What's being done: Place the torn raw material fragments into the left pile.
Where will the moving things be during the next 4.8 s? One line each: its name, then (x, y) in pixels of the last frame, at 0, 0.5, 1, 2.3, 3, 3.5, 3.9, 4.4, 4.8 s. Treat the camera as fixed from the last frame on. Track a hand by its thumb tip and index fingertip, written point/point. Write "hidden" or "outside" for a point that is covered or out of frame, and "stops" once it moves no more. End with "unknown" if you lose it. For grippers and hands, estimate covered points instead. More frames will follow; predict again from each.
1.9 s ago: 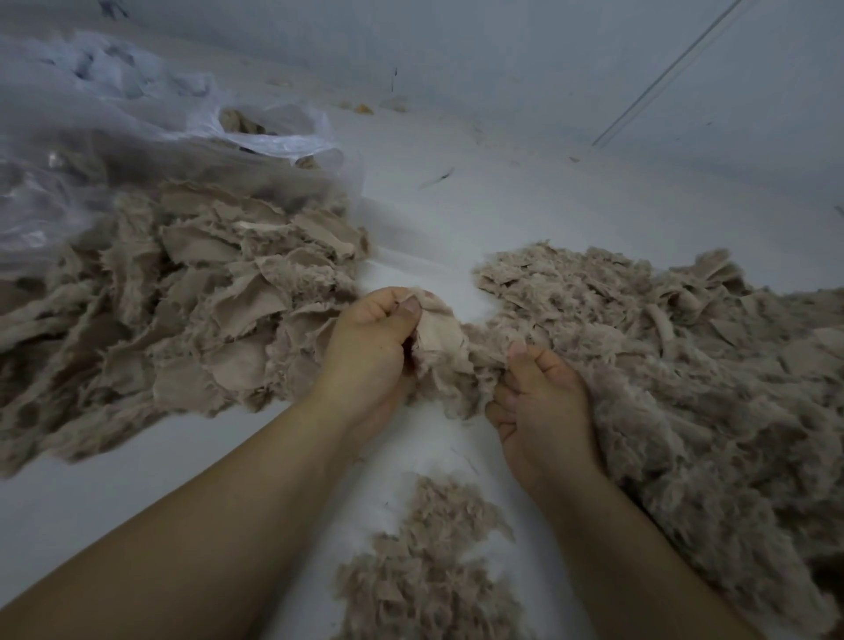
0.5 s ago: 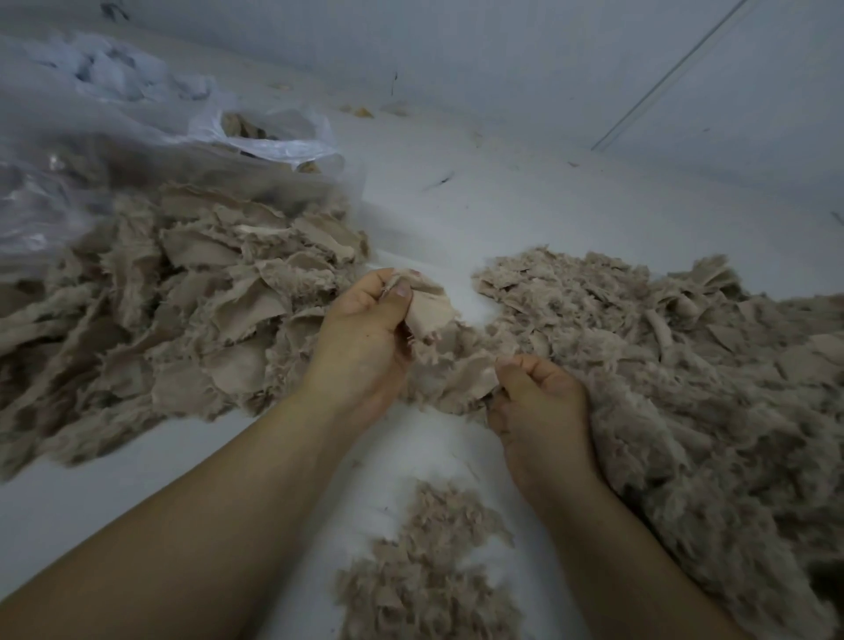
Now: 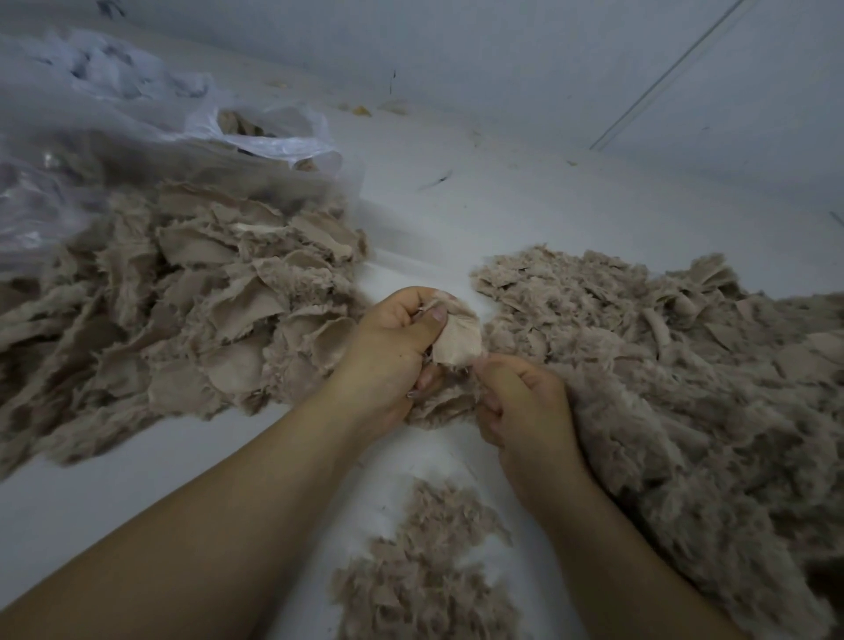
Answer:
round beige fabric piece: (455, 338) (478, 348) (475, 350) (384, 292) stops
beige plush fabric piece: hidden (439, 402) (439, 402) (461, 384) (455, 386) (463, 361) (462, 365) (485, 356) (480, 363)
left hand: (439, 310)/(456, 315) (464, 337)/(456, 337) (424, 308)/(433, 324) (469, 366)/(457, 373) (467, 365)/(459, 353) (461, 350)/(451, 352) (428, 328)/(435, 335) (470, 382)/(463, 382) (460, 364)/(463, 375)
right hand: (468, 358)/(476, 394) (484, 350)/(479, 384) (486, 355)/(479, 382) (476, 357)/(460, 372) (473, 355)/(463, 382) (481, 353)/(473, 374) (479, 349)/(470, 385) (508, 334)/(472, 377) (491, 346)/(472, 386)

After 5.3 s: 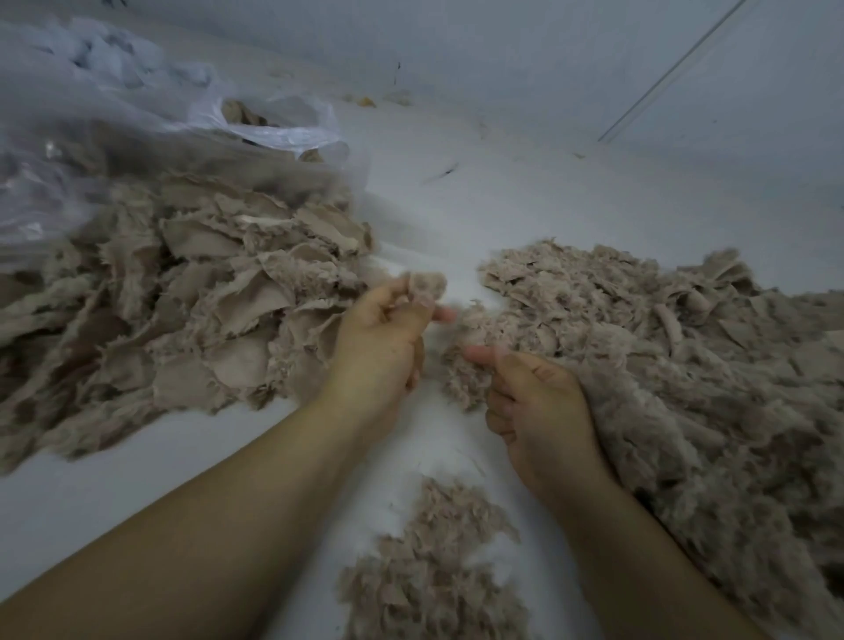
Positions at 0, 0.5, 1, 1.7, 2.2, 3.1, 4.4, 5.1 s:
beige plush fabric piece: (422, 286) (390, 283) (390, 283) (390, 283) (390, 283) (390, 283) (390, 283) hidden
beige plush fabric piece: hidden hidden (495, 359) (467, 340) (482, 365) (497, 357) (492, 371) (391, 285)
left hand: (424, 296)/(429, 284) (478, 363)/(463, 360) (478, 333)/(493, 348) (433, 303)/(453, 305) (445, 332)/(469, 325) (490, 374)/(476, 403) (487, 352)/(470, 382) (458, 338)/(464, 347)
right hand: (498, 346)/(467, 352) (490, 353)/(465, 347) (489, 361)/(492, 387) (500, 350)/(502, 371) (504, 341)/(484, 383) (519, 339)/(493, 380) (513, 338)/(479, 368) (497, 354)/(496, 327)

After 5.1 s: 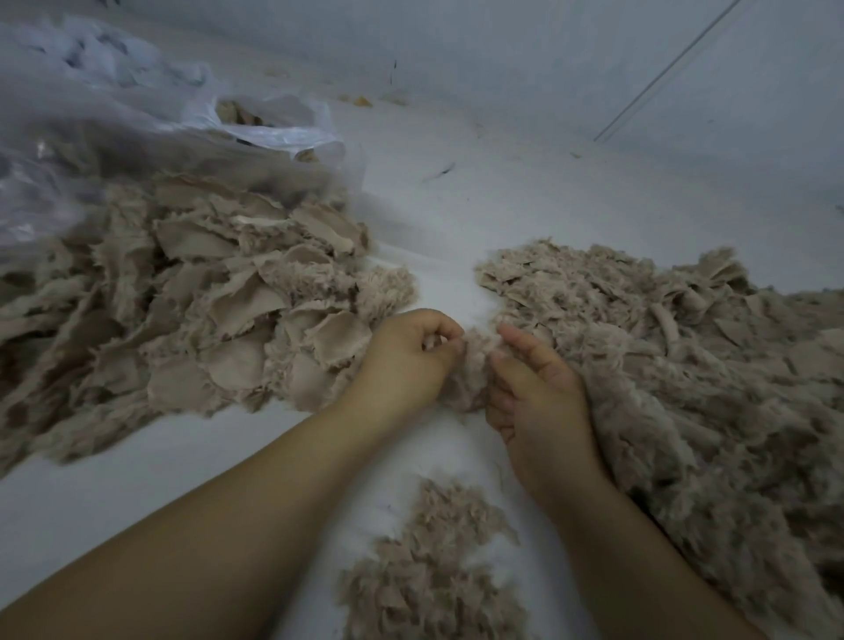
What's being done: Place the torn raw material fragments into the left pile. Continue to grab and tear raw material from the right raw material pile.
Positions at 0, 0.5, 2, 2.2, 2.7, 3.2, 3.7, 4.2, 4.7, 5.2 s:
beige plush fabric piece: (473, 369) (474, 373) (463, 354) (466, 354) (471, 357) (486, 355) (472, 371) (501, 347) (504, 348) (399, 246)
small beige fabric trimmings: hidden hidden hidden hidden hidden (427, 337) (425, 391) (412, 432) (399, 479) (392, 482)
left hand: (455, 339)/(461, 347) (468, 333)/(466, 349) (424, 340)/(431, 332) (459, 315)/(441, 339) (427, 308)/(432, 313) (417, 297)/(428, 303) (472, 310)/(451, 347) (517, 389)/(487, 402) (487, 456)/(496, 457) (436, 293)/(441, 283)
right hand: (494, 354)/(493, 327) (492, 351)/(481, 369) (485, 346)/(474, 367) (490, 344)/(474, 358) (495, 344)/(480, 377) (508, 343)/(487, 370) (484, 343)/(465, 377) (521, 334)/(490, 372) (517, 333)/(495, 359) (528, 336)/(493, 347)

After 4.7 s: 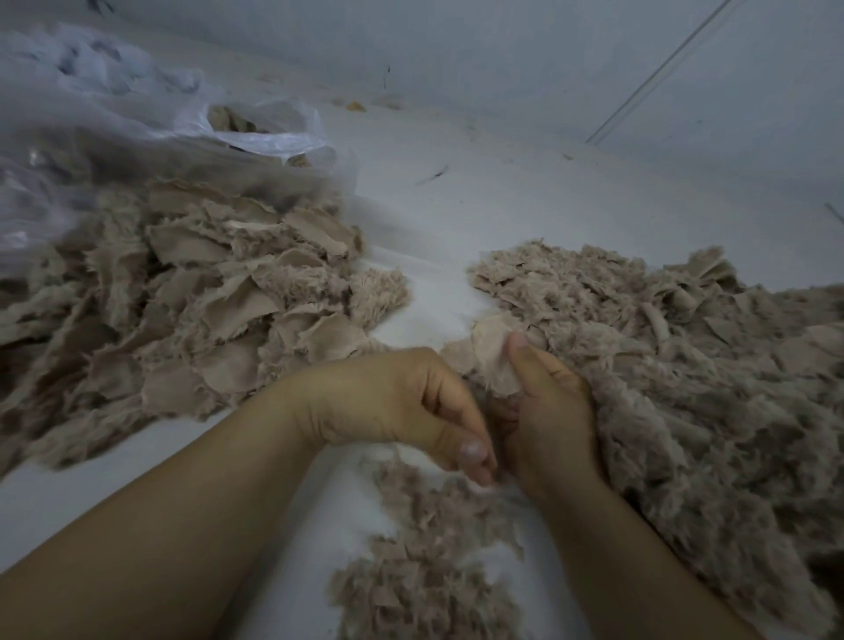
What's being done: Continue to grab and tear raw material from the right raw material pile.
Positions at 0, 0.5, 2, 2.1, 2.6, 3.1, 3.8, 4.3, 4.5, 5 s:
beige plush fabric piece: (496, 348) (391, 249) hidden hidden hidden hidden hidden hidden hidden hidden
beige plush fabric piece: (458, 356) (458, 356) (481, 354) (485, 355) (481, 345) (484, 338) hidden hidden hidden hidden
small beige fluff tuft: hidden hidden hidden hidden hidden hidden hidden (413, 355) (413, 355) (494, 509)
left hand: (479, 455)/(488, 457) (428, 295)/(433, 286) (466, 349)/(471, 341) (472, 346)/(479, 328) (496, 375)/(483, 361) (439, 308)/(458, 330) (492, 371)/(493, 359) (479, 388)/(487, 400) (482, 408)/(497, 422) (469, 489)/(493, 496)
right hand: (509, 334)/(488, 359) (520, 337)/(486, 348) (497, 338)/(472, 354) (493, 338)/(471, 357) (489, 338)/(471, 380) (480, 357)/(491, 393) (516, 344)/(490, 333) (509, 344)/(496, 327) (510, 342)/(497, 334) (515, 343)/(493, 335)

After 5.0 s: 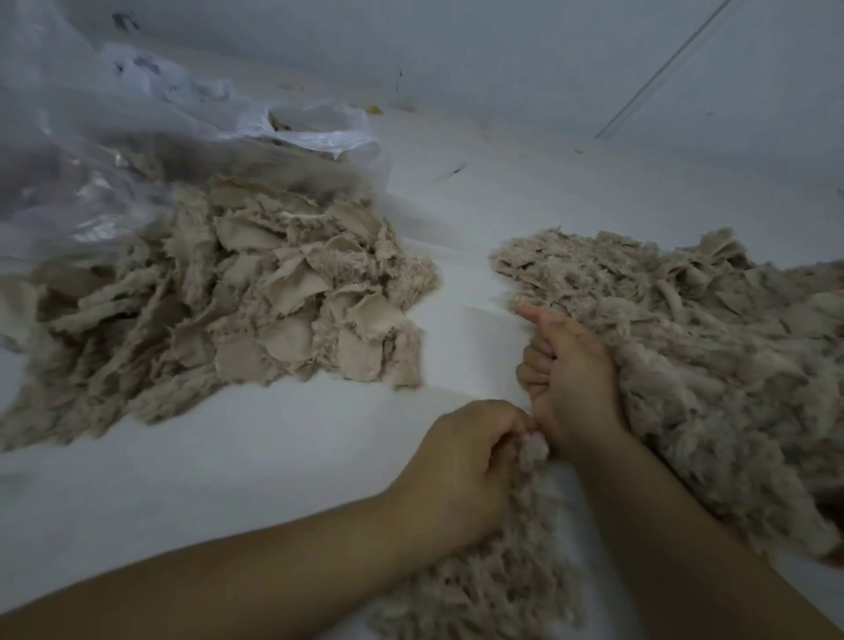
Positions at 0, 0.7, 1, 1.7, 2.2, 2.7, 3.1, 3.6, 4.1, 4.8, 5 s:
beige plush fabric piece: hidden hidden hidden (500, 345) (494, 334) (487, 332) (513, 316) (492, 328) (408, 264) stops
clump of beige plush fabric: hidden hidden hidden hidden hidden hidden hidden hidden (531, 290) (556, 273) (540, 280)
left hand: (507, 437)/(528, 443) (409, 341)/(413, 346) (473, 405)/(481, 409) (470, 337)/(486, 335) (416, 283)/(421, 297) (472, 297)/(467, 330) (497, 390)/(478, 394) (495, 328)/(472, 348) (481, 335)/(493, 330) (557, 331)/(567, 326) (531, 341)/(534, 347)
right hand: (541, 316)/(520, 309) (490, 340)/(470, 335) (526, 339)/(519, 338) (497, 324)/(495, 352) (502, 333)/(527, 355) (487, 329)/(487, 356) (509, 316)/(487, 332) (494, 325)/(501, 346) (561, 311)/(547, 339) (581, 314)/(558, 336) (589, 318)/(554, 313)

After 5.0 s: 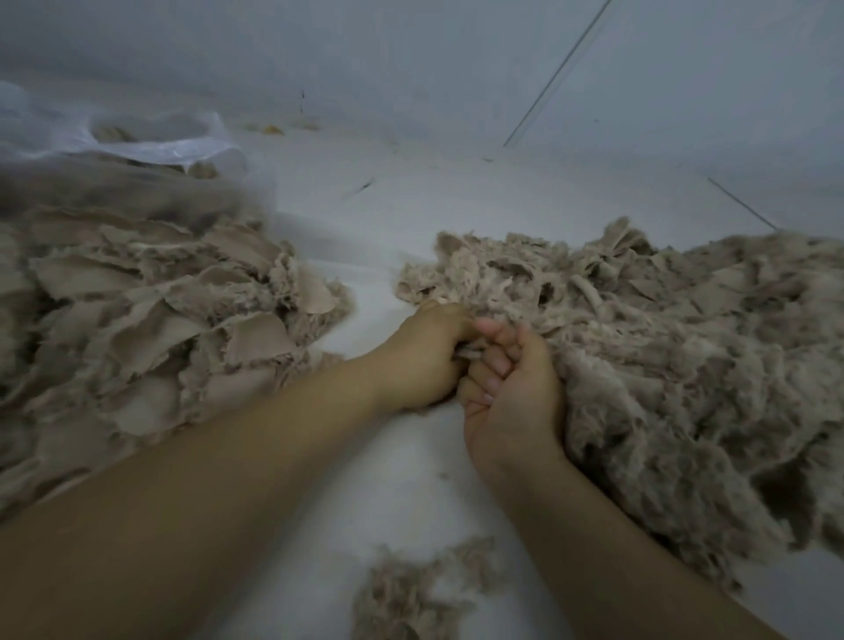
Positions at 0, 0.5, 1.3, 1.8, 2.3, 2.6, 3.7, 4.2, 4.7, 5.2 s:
clump of beige plush fabric: (455, 290) (404, 345) (444, 368) (415, 370) (427, 427) (421, 413) (411, 371) (407, 366) (420, 362) (412, 369)
left hand: (458, 357)/(463, 364) (426, 418)/(422, 427) (425, 405)/(445, 389) (396, 334)/(396, 326) (412, 368)/(419, 367) (400, 376)/(398, 373) (356, 349)/(365, 335) (396, 345)/(390, 319) (423, 380)/(420, 379) (363, 346)/(363, 358)
right hand: (513, 324)/(475, 325) (495, 328)/(485, 310) (481, 325)/(459, 327) (488, 325)/(463, 326) (467, 331)/(439, 335) (474, 330)/(447, 329) (443, 340)/(428, 333) (428, 339)/(409, 340) (437, 344)/(422, 339) (469, 342)/(458, 322)

